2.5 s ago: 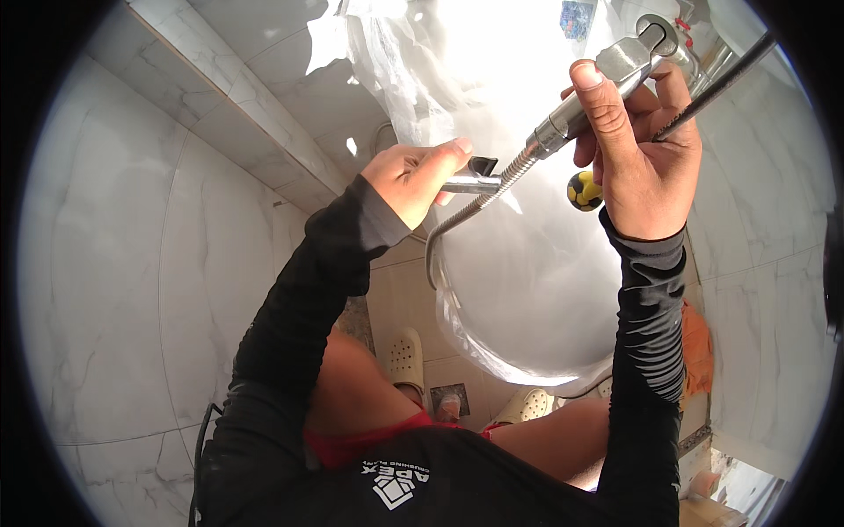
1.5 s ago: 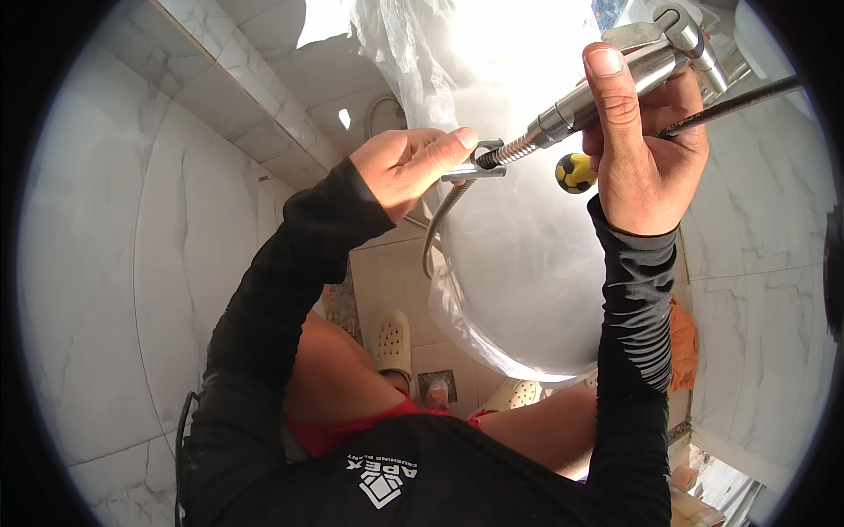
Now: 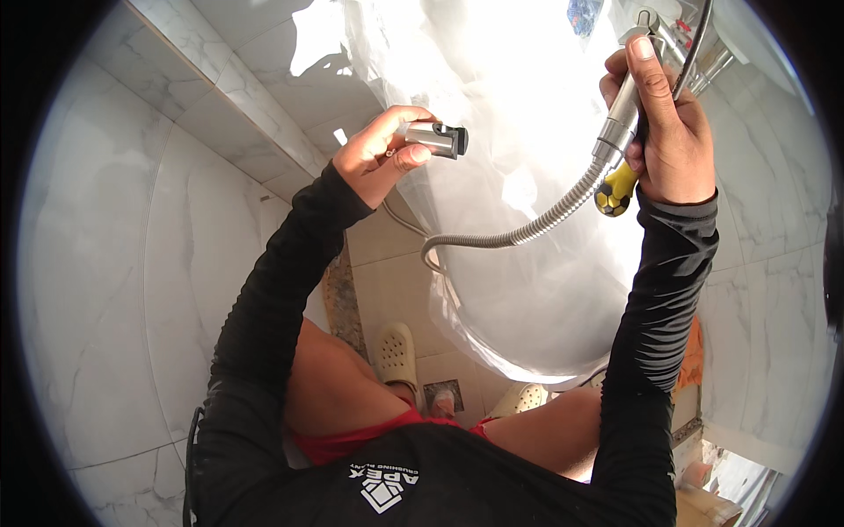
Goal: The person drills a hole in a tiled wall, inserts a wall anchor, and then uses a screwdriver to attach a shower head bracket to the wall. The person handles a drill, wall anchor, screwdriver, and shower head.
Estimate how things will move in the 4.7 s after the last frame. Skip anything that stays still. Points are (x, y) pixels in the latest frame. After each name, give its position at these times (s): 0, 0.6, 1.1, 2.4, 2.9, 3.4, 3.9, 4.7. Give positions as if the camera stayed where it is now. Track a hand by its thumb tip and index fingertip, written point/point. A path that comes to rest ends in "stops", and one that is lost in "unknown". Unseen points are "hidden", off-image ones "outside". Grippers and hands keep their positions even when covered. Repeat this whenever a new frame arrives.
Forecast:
chrome handheld shower head with hose: (628, 99) (531, 158) (497, 173) stops
chrome and black shower head bracket: (438, 140) (460, 119) (437, 116) (490, 205) (489, 216) (488, 209) (497, 216) (495, 138)
yellow and black screwdriver: (642, 142) (566, 125) (490, 149) (557, 150) (543, 162) (529, 163) (531, 165) (510, 91)
left hand: (433, 149)/(433, 118) (447, 129)/(452, 113) (402, 109)/(450, 126) (461, 186)/(492, 216) (465, 196)/(494, 226) (463, 193)/(495, 211) (474, 208)/(504, 216) (465, 131)/(499, 140)
right hand: (628, 57)/(608, 88) (537, 131)/(562, 152) (448, 172)/(453, 159) (508, 183)/(505, 179) (502, 202)/(506, 202) (501, 197)/(494, 187) (507, 200)/(507, 196) (500, 123)/(503, 128)

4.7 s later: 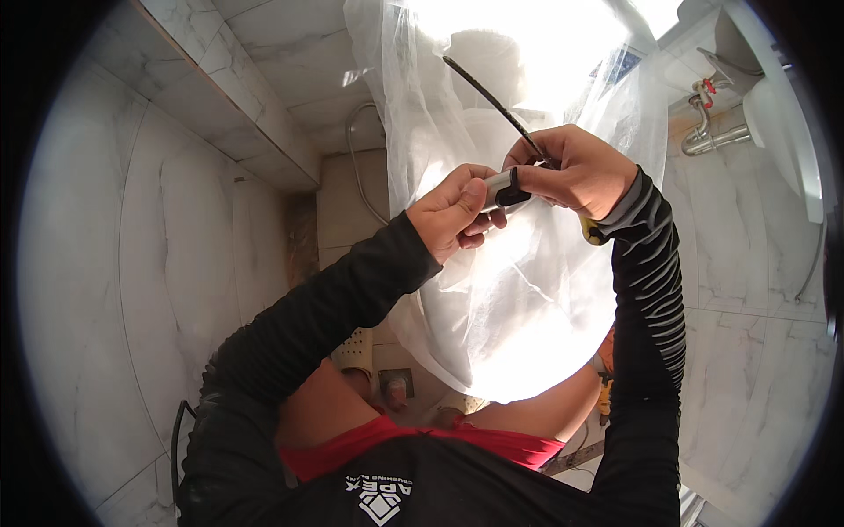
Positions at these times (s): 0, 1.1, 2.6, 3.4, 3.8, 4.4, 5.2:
chrome and black shower head bracket: (504, 190) (448, 171) (330, 163) (343, 153) (346, 157) (362, 172) (353, 173)
yellow and black screwdriver: (533, 145) (451, 107) (373, 216) (360, 193) (381, 174) (416, 160) (443, 155)
left hand: (476, 178)/(505, 186) (421, 161)/(450, 163) (304, 181)/(341, 160) (322, 168)/(362, 155) (325, 173)/(358, 154) (345, 180)/(369, 167) (329, 183)/(354, 161)
right hand: (514, 179)/(515, 180) (463, 158)/(466, 150) (351, 226)/(353, 216) (369, 163)/(348, 159) (373, 175)/(345, 167) (381, 195)/(368, 185) (499, 159)/(463, 136)

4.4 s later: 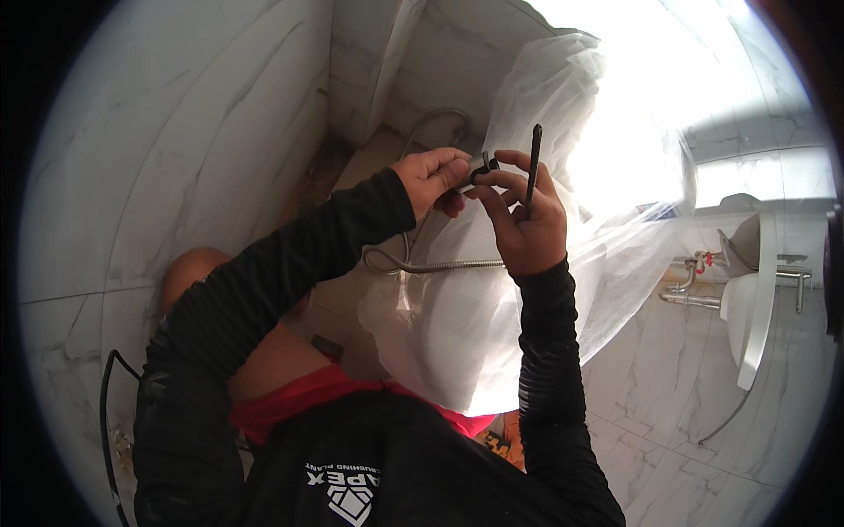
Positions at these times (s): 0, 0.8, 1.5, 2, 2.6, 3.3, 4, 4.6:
chrome and black shower head bracket: (480, 169) (463, 163) (464, 181) (439, 168) (454, 140) (477, 118) (496, 63) (532, 19)
yellow and black screwdriver: (530, 191) (558, 203) (543, 192) (581, 196) (541, 174) (507, 121) (507, 124) (522, 93)
left hand: (463, 164)/(474, 167) (445, 157)/(467, 154) (444, 165)/(468, 173) (433, 152)/(434, 158) (447, 128)/(451, 136) (468, 105)/(472, 107) (500, 73)/(494, 49) (532, 34)/(532, 5)
right hand: (487, 195)/(484, 182) (588, 228)/(578, 201) (575, 209)/(575, 197) (506, 190)/(517, 195) (562, 209)/(561, 217) (498, 155)/(511, 155) (512, 128)/(505, 129) (513, 98)/(530, 99)

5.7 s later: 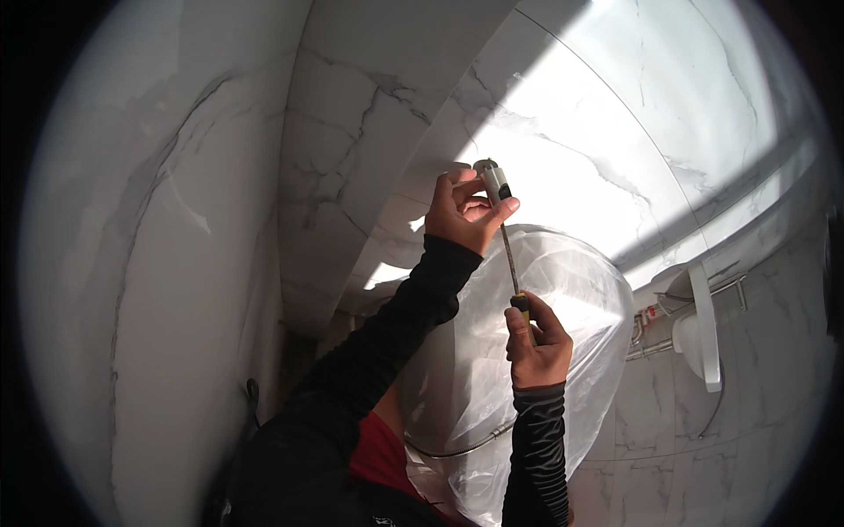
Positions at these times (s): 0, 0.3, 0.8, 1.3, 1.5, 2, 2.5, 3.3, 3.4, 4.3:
yellow and black screwdriver: (517, 294) (517, 292) (521, 291) (516, 292) (517, 292) (500, 291) (499, 292) (510, 302) (511, 300) (513, 290)
left hand: (513, 202)/(482, 176) (508, 203)/(481, 175) (504, 198)/(478, 170) (503, 198)/(476, 170) (503, 197)/(476, 169) (498, 195)/(475, 167) stops
right hand: (512, 311)/(520, 298) (512, 311)/(522, 296) (521, 309)/(535, 293) (508, 310)/(521, 313) (513, 305)/(522, 308) (513, 300)/(493, 312) (504, 304)/(493, 307) (507, 324)/(520, 306) (507, 323)/(520, 305) (518, 304)/(510, 307)

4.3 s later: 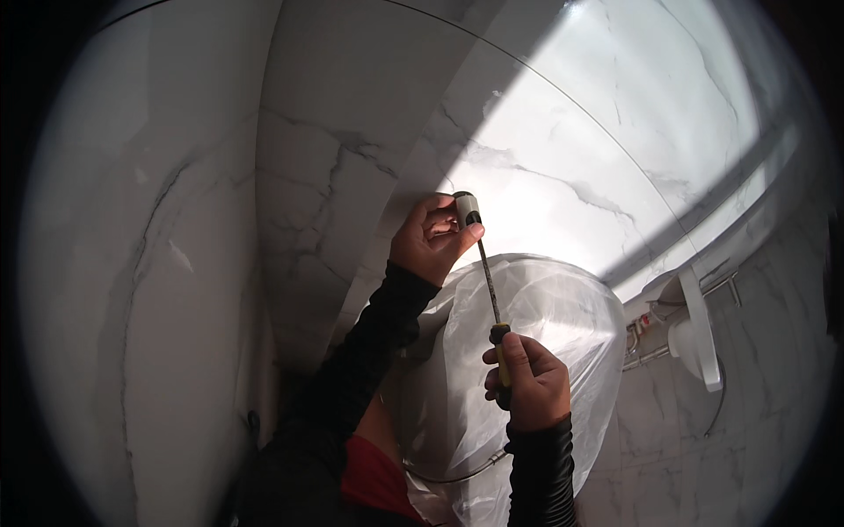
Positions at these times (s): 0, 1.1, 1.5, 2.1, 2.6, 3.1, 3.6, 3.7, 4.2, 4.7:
yellow and black screwdriver: (498, 324) (488, 311) (489, 309) (487, 310) (480, 325) (468, 311) (502, 296) (490, 292) (516, 307) (490, 303)
left hand: (475, 230)/(451, 200) (441, 189)/(480, 198) (447, 183)/(465, 200) (441, 181)/(467, 200) (435, 203)/(478, 224) (454, 225)/(458, 240) (466, 230)/(480, 230) (464, 227)/(474, 233) (457, 213)/(478, 232) (436, 183)/(455, 199)
right hand: (503, 338)/(497, 340) (500, 316)/(483, 336) (486, 317)/(475, 338) (492, 307)/(465, 329) (498, 294)/(463, 326) (436, 413)/(494, 362) (497, 393)/(549, 346) (476, 378)/(535, 335) (495, 369)/(535, 347) (461, 362)/(499, 335)

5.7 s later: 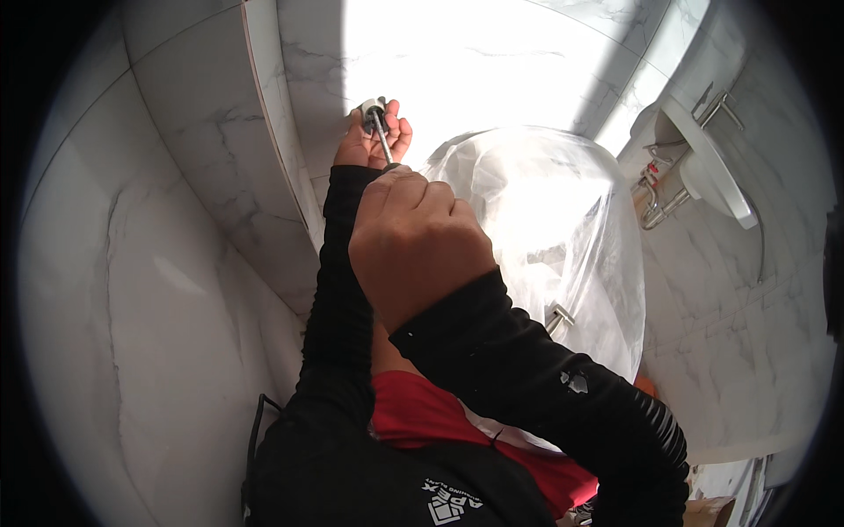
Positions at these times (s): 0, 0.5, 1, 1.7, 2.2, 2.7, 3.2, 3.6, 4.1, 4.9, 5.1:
yellow and black screwdriver: (390, 161) (402, 154) (396, 147) (390, 170) (412, 157) (406, 164) (431, 214) (427, 204) (388, 165) (394, 193) (391, 202)
left hand: (351, 112)/(379, 105) (350, 110)/(376, 109) (352, 112)/(377, 110) (358, 112)/(375, 113) (362, 107)/(378, 112) (357, 109)/(371, 113) (358, 108)/(369, 118) (353, 110)/(366, 114) (354, 109)/(368, 112) (361, 152)/(384, 157) (358, 146)/(382, 142)
right hand: (391, 198)/(408, 183) (418, 205)/(432, 180) (405, 202)/(422, 175) (387, 198)/(408, 191) (404, 191)/(424, 179) (396, 201)/(420, 185) (428, 229)/(440, 215) (431, 228)/(442, 204) (395, 232)/(420, 201) (380, 257)/(425, 215) (391, 255)/(416, 282)

